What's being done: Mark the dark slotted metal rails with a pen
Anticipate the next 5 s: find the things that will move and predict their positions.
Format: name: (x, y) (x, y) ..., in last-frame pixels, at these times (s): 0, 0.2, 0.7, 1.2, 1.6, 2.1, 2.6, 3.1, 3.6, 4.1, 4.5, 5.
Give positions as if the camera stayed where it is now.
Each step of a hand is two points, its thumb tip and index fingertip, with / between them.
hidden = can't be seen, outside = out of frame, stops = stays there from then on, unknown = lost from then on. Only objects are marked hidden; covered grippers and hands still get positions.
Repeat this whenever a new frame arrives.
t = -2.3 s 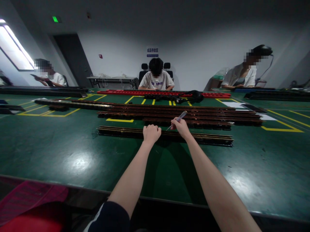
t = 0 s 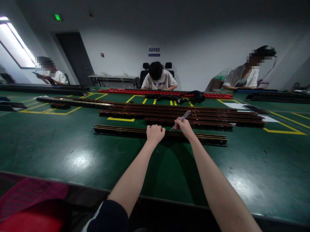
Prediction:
bundle of dark slotted metal rails: (160, 135) (159, 135) (156, 135) (154, 135) (154, 134) (155, 134) (155, 135) (154, 135) (150, 134) stops
left hand: (163, 127)/(162, 133) (162, 127)/(161, 133) (157, 127)/(158, 132) (155, 126)/(156, 134) (155, 126)/(155, 134) (156, 126)/(156, 132) (163, 127)/(162, 132) (162, 127)/(161, 132) (156, 127)/(156, 132) (156, 127)/(156, 132) stops

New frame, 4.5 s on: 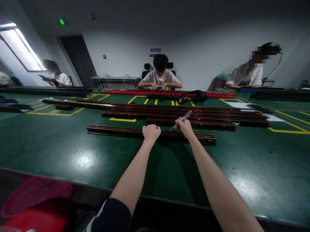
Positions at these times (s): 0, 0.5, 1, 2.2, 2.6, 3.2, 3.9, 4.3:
bundle of dark slotted metal rails: (151, 134) (149, 134) (149, 134) (148, 134) (145, 133) (143, 133) stops
left hand: (157, 127)/(157, 133) (155, 126)/(155, 133) (155, 126)/(156, 134) (164, 127)/(163, 134) (161, 126)/(160, 133) (158, 126)/(158, 134) stops

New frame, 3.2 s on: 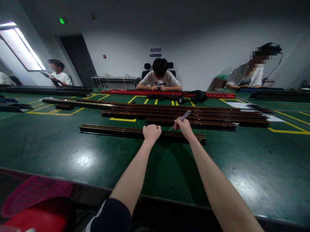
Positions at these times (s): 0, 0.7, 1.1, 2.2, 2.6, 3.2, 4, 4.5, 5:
bundle of dark slotted metal rails: (143, 133) (142, 133) (142, 134) (141, 133) (140, 133) (139, 133) (137, 133) stops
left hand: (158, 125)/(158, 134) (157, 125)/(157, 134) (157, 125)/(157, 134) (158, 123)/(157, 132) (165, 128)/(164, 133) (163, 128)/(162, 132) (161, 127)/(161, 134) stops

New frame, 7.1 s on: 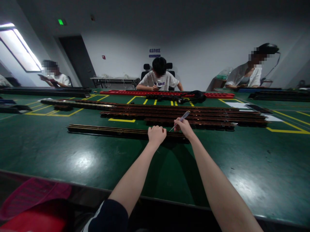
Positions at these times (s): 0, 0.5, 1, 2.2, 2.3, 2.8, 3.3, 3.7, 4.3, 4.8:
gray pen: (180, 121) (180, 121) (183, 121) (182, 121) (182, 121) (182, 121) (185, 121) (188, 121) stops
bundle of dark slotted metal rails: (130, 133) (129, 133) (127, 132) (125, 132) stops
left hand: (164, 128)/(163, 133) (160, 128)/(160, 132) (158, 127)/(159, 134) (155, 127)/(155, 132) (156, 127)/(156, 132) (165, 128)/(163, 132) stops
right hand: (173, 120)/(176, 125) (173, 120)/(176, 124) (176, 121)/(179, 124) (174, 121)/(177, 125) (174, 121)/(177, 125) (173, 120)/(177, 125) (177, 121)/(180, 126) (181, 122)/(183, 125) (184, 122)/(186, 126) (183, 121)/(186, 125)

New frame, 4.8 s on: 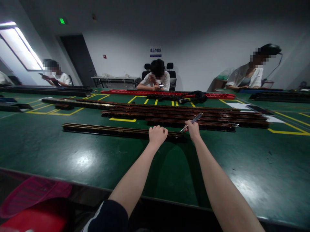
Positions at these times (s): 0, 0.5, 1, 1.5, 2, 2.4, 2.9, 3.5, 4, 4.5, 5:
gray pen: (192, 122) (194, 122) (198, 122) (182, 121) (162, 134) (156, 141) (152, 145) (152, 145) (152, 144) (179, 129) (196, 128)
bundle of dark slotted metal rails: (124, 131) (125, 131) (124, 131) (120, 132) (97, 133) (48, 144) outside outside (53, 152) stops
left hand: (165, 128)/(164, 134) (165, 128)/(164, 134) (167, 129)/(166, 133) (173, 136)/(166, 132) (154, 141)/(149, 135) (123, 154)/(119, 145) (79, 152)/(80, 145) (40, 161)/(46, 149) (70, 145)/(79, 137) (157, 131)/(160, 127) (164, 125)/(163, 117)
right hand: (184, 121)/(187, 126) (187, 120)/(189, 126) (190, 118)/(193, 124) (171, 118)/(172, 123) (154, 133)/(160, 136) (150, 139)/(152, 141) (147, 143)/(147, 145) (147, 143)/(147, 145) (148, 142)/(148, 144) (176, 125)/(175, 128) (193, 127)/(194, 126)

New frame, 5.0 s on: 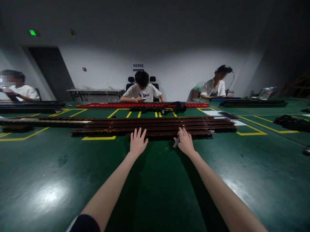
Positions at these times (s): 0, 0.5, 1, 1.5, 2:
gray pen: (178, 139) (180, 143) (181, 144) (179, 144) (176, 145)
bundle of dark slotted metal rails: (170, 136) (172, 140) (174, 142) (176, 142) (176, 143)
left hand: (147, 138)/(146, 130) (146, 142)/(146, 137) (146, 143)/(145, 139) (144, 143)/(145, 139) (142, 144)/(145, 140)
right hand: (176, 138)/(177, 136) (176, 141)/(178, 141) (177, 141)/(180, 142) (175, 142)/(178, 143) (171, 143)/(174, 144)

